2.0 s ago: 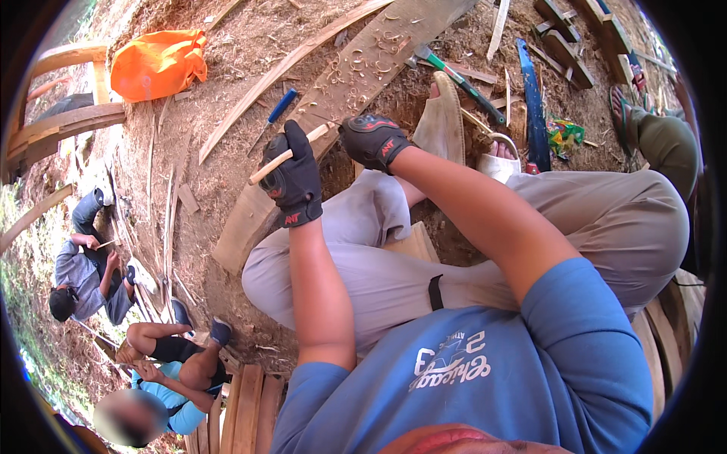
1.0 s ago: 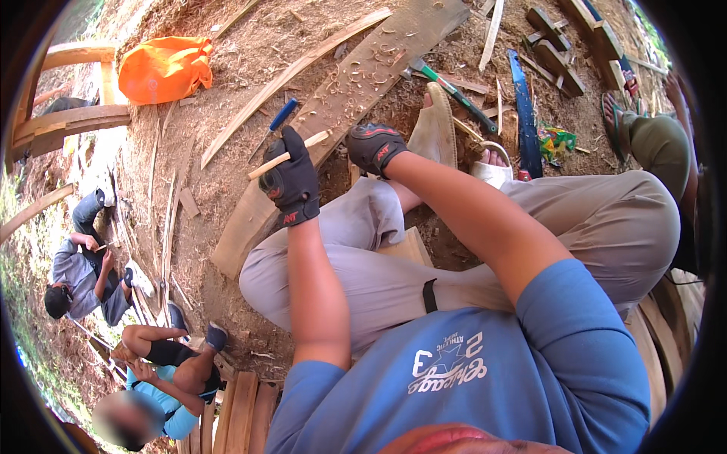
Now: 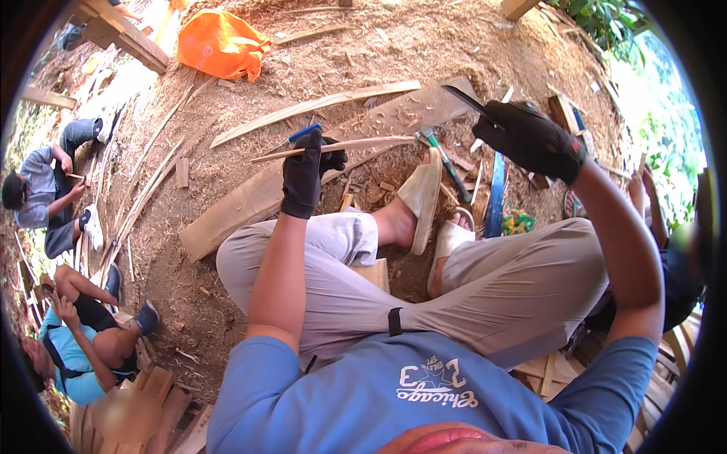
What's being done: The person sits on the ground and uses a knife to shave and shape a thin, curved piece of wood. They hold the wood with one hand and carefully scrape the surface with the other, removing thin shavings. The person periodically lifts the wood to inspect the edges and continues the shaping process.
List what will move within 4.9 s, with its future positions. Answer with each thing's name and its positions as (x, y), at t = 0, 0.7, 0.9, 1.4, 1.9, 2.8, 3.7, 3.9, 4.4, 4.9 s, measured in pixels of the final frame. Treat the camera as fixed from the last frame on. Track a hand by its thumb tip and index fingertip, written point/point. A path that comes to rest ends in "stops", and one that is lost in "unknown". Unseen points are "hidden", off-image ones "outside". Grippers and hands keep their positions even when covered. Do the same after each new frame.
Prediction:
thin wooden strip: (335, 145) (393, 102) (414, 87) (405, 111) (410, 108) (406, 105) (410, 106) (415, 106) (422, 105) (437, 103)
dark-bladed knife: (477, 107) (507, 76) (526, 77) (516, 88) (522, 80) (520, 77) (527, 76) (529, 76) (536, 77) (547, 73)
left hand: (313, 133)/(330, 141) (365, 122)/(394, 126) (379, 138)/(386, 132) (325, 119)/(335, 108) (322, 123)/(334, 110) (300, 125)/(332, 109) (319, 124)/(332, 111) (324, 125)/(334, 111) (327, 125)/(340, 111) (334, 126)/(350, 114)
right hand: (479, 132)/(484, 128) (496, 103)/(496, 106) (511, 99)/(509, 99) (504, 112)/(502, 113) (513, 105)/(505, 100) (511, 99)/(504, 97) unknown

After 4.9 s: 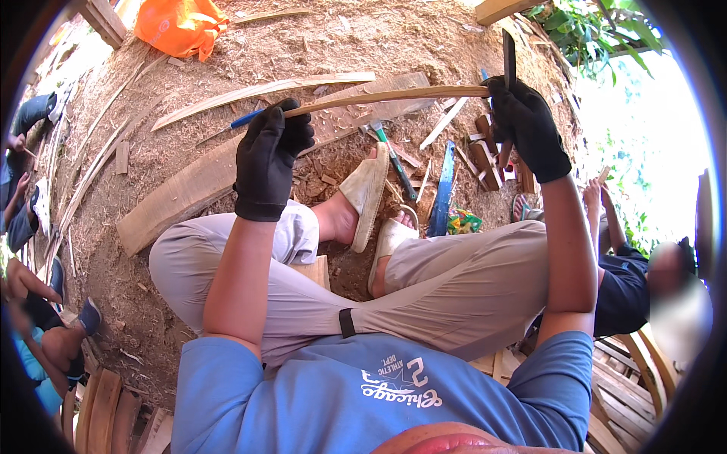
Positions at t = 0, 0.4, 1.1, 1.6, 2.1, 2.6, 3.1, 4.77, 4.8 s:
thin wooden strip: (386, 95) (416, 127) (437, 141) (442, 141) (407, 133) (321, 104) (323, 123) (323, 116) (323, 116)
dark-bladed knife: (510, 75) (507, 79) (492, 78) (499, 77) (460, 79) (486, 84) (489, 83) hidden hidden
left hand: (271, 115)/(289, 103) (340, 148)/(349, 150) (394, 178)/(397, 190) (396, 186)/(399, 194) (374, 172)/(384, 184) (314, 142)/(330, 141) (316, 144)/(333, 145) (338, 147)/(347, 145) (338, 147)/(347, 145)
right hand: (498, 88)/(485, 90) (498, 93)/(490, 100) (488, 94)/(485, 102) (491, 100)/(490, 100) (467, 98)/(466, 98) (494, 97)/(491, 105) (494, 96)/(490, 81) (493, 105)/(490, 107) (493, 105)/(490, 108)

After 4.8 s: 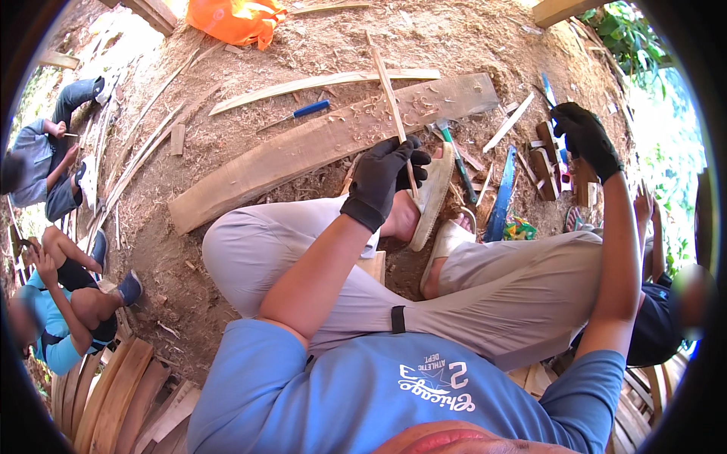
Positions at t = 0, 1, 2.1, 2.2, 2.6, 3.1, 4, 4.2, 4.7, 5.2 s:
thin wooden strip: (394, 111) (400, 114) (369, 100) (382, 96) (368, 96) (391, 132) (387, 141) (388, 142) (386, 145) (383, 146)
blue-handled file: (295, 115) (295, 115) (292, 122) (301, 117) (301, 110) (415, 123) (427, 161) (421, 160) (408, 174) (404, 173)
left hand: (408, 144)/(417, 143) (414, 133)/(429, 140) (385, 140)/(395, 133) (395, 134)/(406, 127) (382, 129)/(387, 115) (393, 152)/(398, 159) (391, 146)/(402, 150) (391, 147)/(400, 151) (387, 150)/(398, 160) (385, 150)/(394, 160)
right hand: (558, 115)/(555, 117) (375, 109)/(381, 104) (305, 120)/(312, 113) (314, 115)/(321, 106) (314, 109)/(318, 107) (420, 136)/(429, 131) (443, 183)/(436, 155) (434, 181)/(428, 158) (421, 197)/(418, 172) (418, 194)/(413, 168)

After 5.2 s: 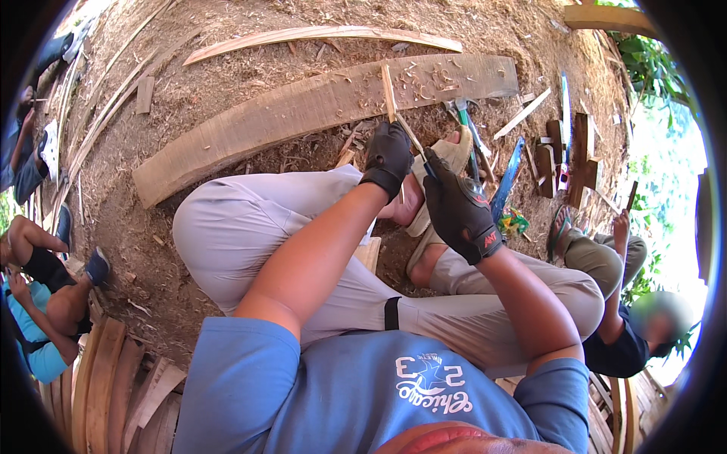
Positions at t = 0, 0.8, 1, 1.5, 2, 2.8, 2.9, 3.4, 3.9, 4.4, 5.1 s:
thin wooden strip: (392, 117) (402, 123) (400, 119) (403, 122) (402, 125) (405, 125) (405, 125) (402, 125) (403, 123) (402, 125) (402, 119)
blue-handled file: (425, 160) (436, 144) (433, 152) (430, 154) (422, 148) (425, 162) (423, 157) (421, 155) (421, 137) (421, 145) (415, 118)
left hand: (394, 122)/(402, 135) (408, 127)/(420, 139) (405, 127)/(415, 140) (404, 130)/(412, 143) (409, 134)/(406, 144) (408, 138)/(408, 145) (406, 136)/(406, 143) (405, 134)/(405, 143) (409, 136)/(406, 143) (409, 139)/(407, 147) (418, 142)/(410, 144)
right hand: (433, 183)/(430, 153) (443, 163)/(442, 143) (444, 174)/(442, 154) (437, 177)/(436, 155) (426, 166)/(424, 150) (428, 181)/(430, 165) (425, 176)/(428, 160) (421, 174)/(423, 160) (423, 162)/(424, 148) (424, 159)/(424, 156) (418, 146)/(419, 142)

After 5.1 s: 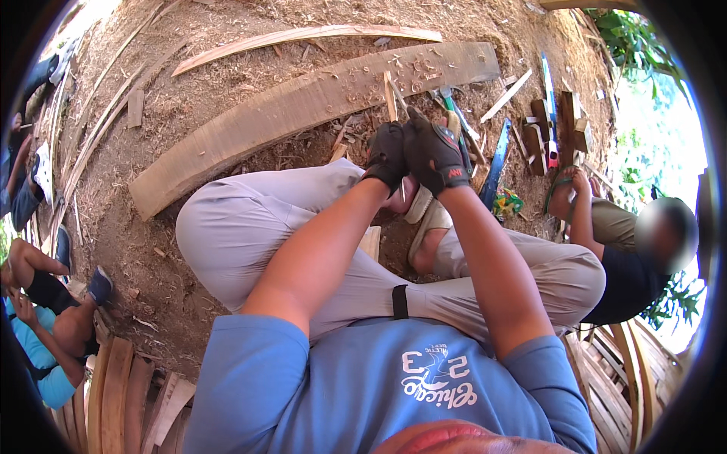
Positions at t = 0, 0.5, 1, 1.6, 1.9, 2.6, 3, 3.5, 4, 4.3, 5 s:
thin wooden strip: (393, 115) (396, 119) (399, 117) (397, 119) (397, 130) (394, 121) (390, 111) (388, 107) (387, 108) (392, 109) (394, 112)
blue-handled file: (407, 111) (412, 118) (409, 105) (415, 111) (425, 134) (419, 152) (417, 138) (405, 132) (402, 116) (403, 113) (405, 119)
left hand: (410, 135)/(403, 138) (412, 134)/(407, 144) (420, 142)/(412, 144) (411, 138)/(408, 140) (399, 130)/(411, 135) (393, 122)/(404, 132) (390, 112)/(400, 129) (389, 117)/(401, 136) (396, 123)/(396, 133) (402, 130)/(396, 133) (408, 138)/(400, 133)
right hand: (411, 137)/(412, 134) (410, 132)/(411, 121) (409, 121)/(412, 120) (417, 113)/(419, 108) (424, 146)/(430, 138) (423, 165)/(428, 152) (424, 159)/(423, 143) (408, 151)/(414, 136) (404, 152)/(416, 137) (405, 146)/(411, 142) (404, 142)/(411, 143)

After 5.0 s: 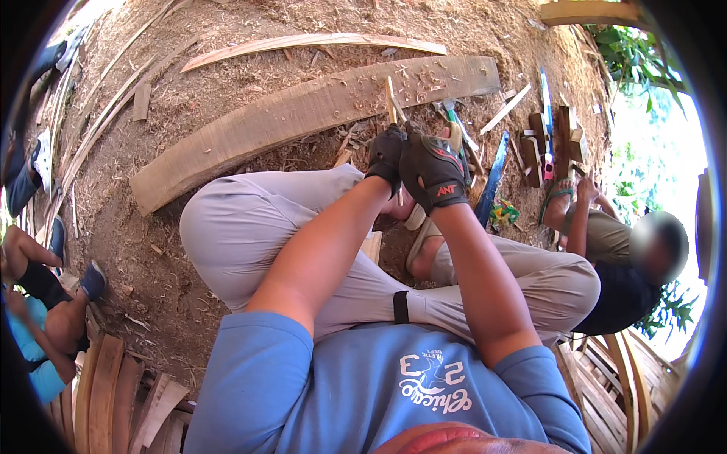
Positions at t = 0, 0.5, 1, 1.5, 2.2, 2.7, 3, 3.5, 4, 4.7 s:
blue-handled file: (404, 121) (401, 121) (404, 114) (395, 100) (401, 110) (403, 102) (402, 100) (403, 100) (409, 111) (442, 137)
left hand: (405, 141)/(397, 136) (406, 139)/(397, 139) (409, 142)/(400, 135) (410, 137)/(407, 133) (412, 153)/(402, 137) (410, 140)/(404, 136) (415, 139)/(409, 135) (412, 140)/(404, 130) (400, 137)/(396, 137) (398, 125)/(407, 128)
right hand: (404, 144)/(410, 146) (402, 141)/(408, 146) (402, 144)/(408, 140) (395, 129)/(399, 123) (397, 135)/(404, 140) (397, 129)/(399, 124) (400, 129)/(404, 121) (394, 132)/(401, 118) (409, 119)/(410, 115) (448, 152)/(448, 136)

